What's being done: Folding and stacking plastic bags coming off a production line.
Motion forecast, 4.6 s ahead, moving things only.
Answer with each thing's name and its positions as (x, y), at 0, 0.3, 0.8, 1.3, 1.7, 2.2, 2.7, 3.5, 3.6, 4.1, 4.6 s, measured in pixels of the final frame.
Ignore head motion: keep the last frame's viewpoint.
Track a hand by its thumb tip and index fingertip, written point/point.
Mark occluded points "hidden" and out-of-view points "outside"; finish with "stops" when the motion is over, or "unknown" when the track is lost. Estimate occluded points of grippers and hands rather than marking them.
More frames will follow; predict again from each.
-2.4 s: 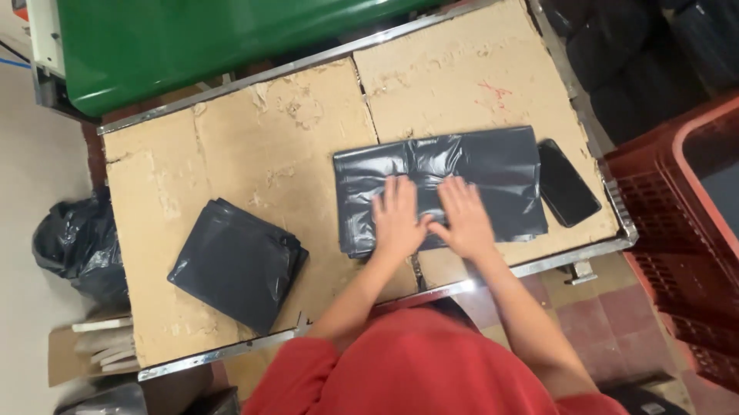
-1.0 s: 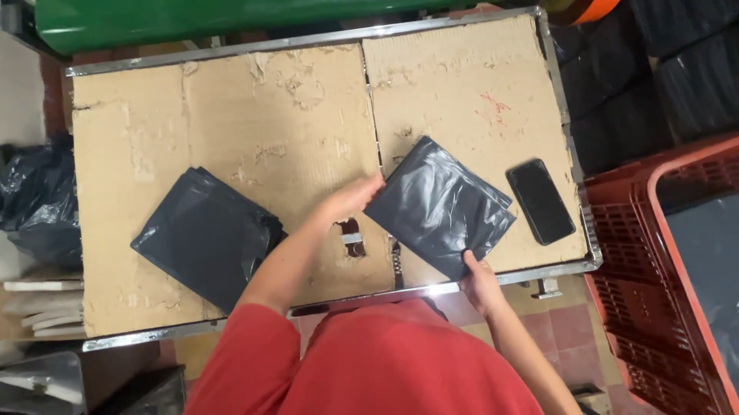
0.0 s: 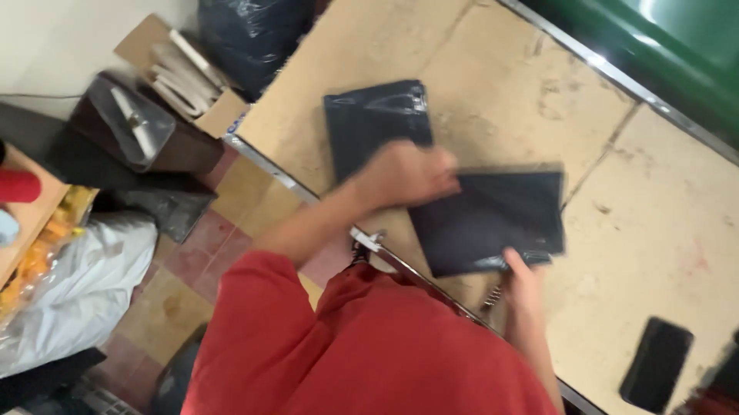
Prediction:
black plastic bag: (487, 221) (377, 144) (379, 155) (581, 384) outside outside outside hidden hidden hidden hidden
black plastic bag: hidden hidden hidden hidden hidden hidden hidden outside outside outside (536, 171)
left hand: (459, 184)/(439, 171) (365, 97)/(352, 87) (395, 114)/(385, 91) (581, 330)/(639, 316) outside outside outside (495, 34)/(491, 41) (499, 8)/(493, 21) outside (398, 90)/(405, 90)
right hand: (517, 242)/(519, 234) (405, 188)/(416, 182) (408, 189)/(448, 180) (559, 353)/(568, 347) outside outside outside (649, 150)/(638, 147) (665, 134)/(650, 132) (731, 114)/(692, 119) (522, 214)/(493, 203)

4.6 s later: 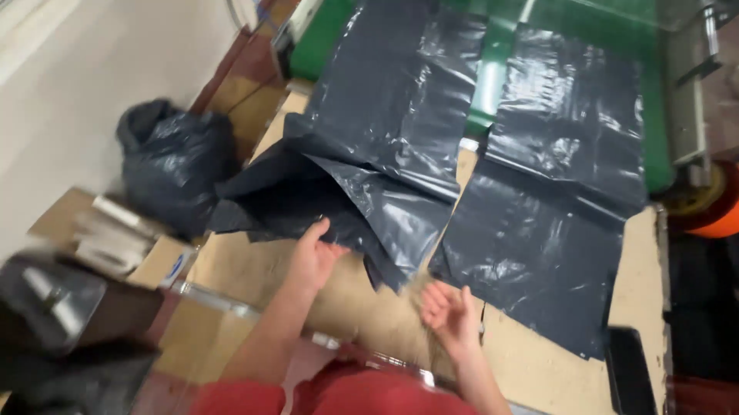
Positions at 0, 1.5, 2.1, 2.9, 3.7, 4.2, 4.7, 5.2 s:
black plastic bag: (367, 144) (320, 240) (315, 237) (229, 341) (370, 214) (375, 208) (369, 224) (354, 262)
left hand: (329, 220)/(334, 218) (321, 286)/(323, 286) (299, 352)/(297, 349) outside (301, 171)/(296, 172) (301, 170)/(292, 170) (329, 167)/(361, 187) (275, 208)/(282, 215)
right hand: (465, 288)/(438, 285) (389, 332)/(397, 329) (403, 322)/(403, 326) outside (443, 183)/(451, 180) (432, 171)/(459, 168) (416, 187)/(424, 182) (433, 318)/(423, 306)

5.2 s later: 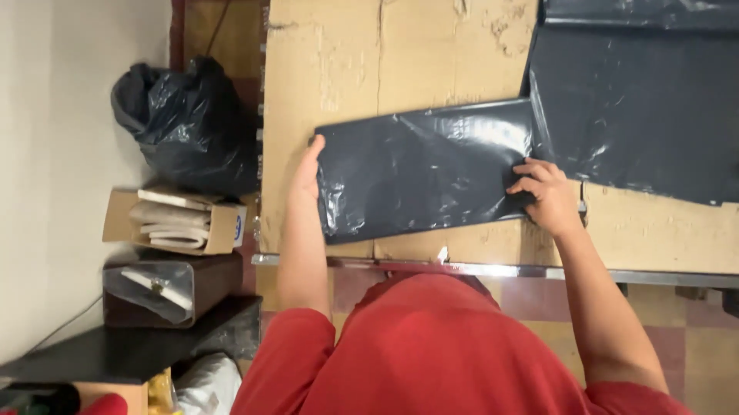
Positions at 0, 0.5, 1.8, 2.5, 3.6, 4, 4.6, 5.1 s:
black plastic bag: (427, 171) (425, 168) (395, 182) (379, 177) stops
black plastic bag: (641, 92) (641, 92) (641, 92) (642, 49) (698, 151) (696, 194) (566, 142) (578, 136)
left hand: (316, 139)/(324, 144) (368, 246)/(359, 237) (343, 167)/(333, 168) (589, 182)/(589, 139) (619, 326)/(608, 322) (624, 231)/(650, 217) (513, 77)/(487, 79) (540, 77)/(521, 58)
right hand: (526, 201)/(513, 193) (435, 235)/(427, 195) (582, 199)/(583, 195) (712, 112)/outside outside outside (700, 54)/(707, 51) (685, 51)/(704, 44)

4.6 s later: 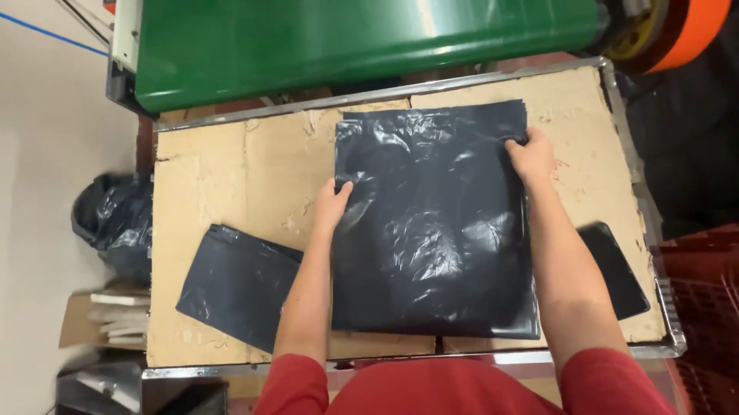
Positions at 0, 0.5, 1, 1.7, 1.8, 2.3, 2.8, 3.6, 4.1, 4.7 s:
black plastic bag: (433, 219) (437, 213) (419, 270) (417, 285) (418, 286) (453, 315) (484, 297) (221, 291) (225, 286) (256, 358)
left hand: (351, 179)/(339, 179) (367, 180)/(346, 168) (322, 192)/(370, 198) (365, 331)/(350, 307) (367, 344)/(359, 330) (437, 312)/(427, 310) (447, 266)/(431, 251) (184, 277)/(174, 276) (199, 257)/(187, 254) (257, 334)/(254, 327)
right hand: (509, 140)/(517, 135) (494, 140)/(513, 131) (495, 265)/(497, 259) (484, 333)/(478, 313) (430, 331)/(425, 311) (427, 359)/(424, 346) (495, 345)/(488, 348) (280, 305)/(288, 293) (268, 294)/(280, 274) (305, 352)/(312, 297)

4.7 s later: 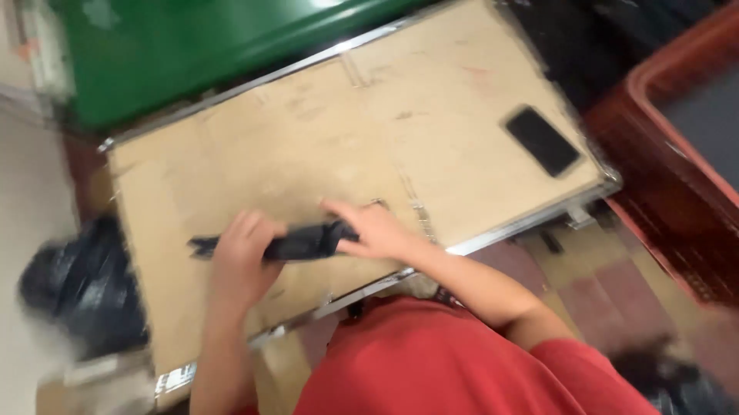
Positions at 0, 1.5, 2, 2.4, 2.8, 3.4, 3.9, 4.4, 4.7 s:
black plastic bag: (294, 243) outside hidden hidden hidden hidden hidden hidden hidden
black plastic bag: hidden hidden outside outside outside outside outside outside (208, 45)
left hand: (284, 246)/(281, 231) (473, 199)/(465, 186) (456, 214)/(450, 205) (395, 243)/(389, 235) (302, 284)/(295, 276) (253, 246)/(256, 242) (250, 138)/(250, 139) (193, 95)/(216, 94) (193, 114)/(199, 112)
right hand: (334, 246)/(324, 202) outside unknown

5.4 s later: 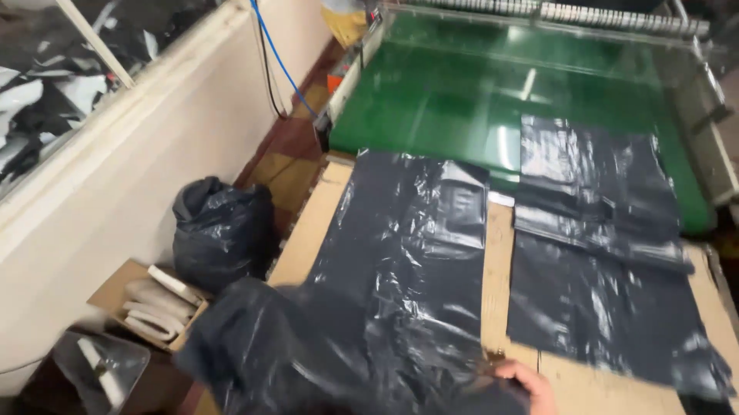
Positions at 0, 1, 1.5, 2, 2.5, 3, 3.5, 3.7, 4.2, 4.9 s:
black plastic bag: (387, 294) (410, 255) (412, 273) (415, 268) (409, 273) (411, 307) (403, 309) (403, 312) (394, 320) (376, 308)
left hand: (346, 388)/(338, 359) (317, 300)/(312, 308) (390, 344)/(391, 321) (381, 255)/(368, 233) (414, 260)/(411, 247) (320, 245)/(349, 252) (402, 288)/(398, 263) (390, 305)/(377, 271) (355, 391)/(348, 388) (333, 286)/(322, 277)
right hand: (496, 382)/(500, 379) (482, 336)/(494, 319) (412, 349)/(414, 317) (438, 267)/(447, 250) (464, 224)/(471, 207) (467, 328)/(467, 327) (404, 299)/(416, 271) (423, 298)/(442, 270) (363, 403)/(364, 359) (516, 358)/(520, 353)

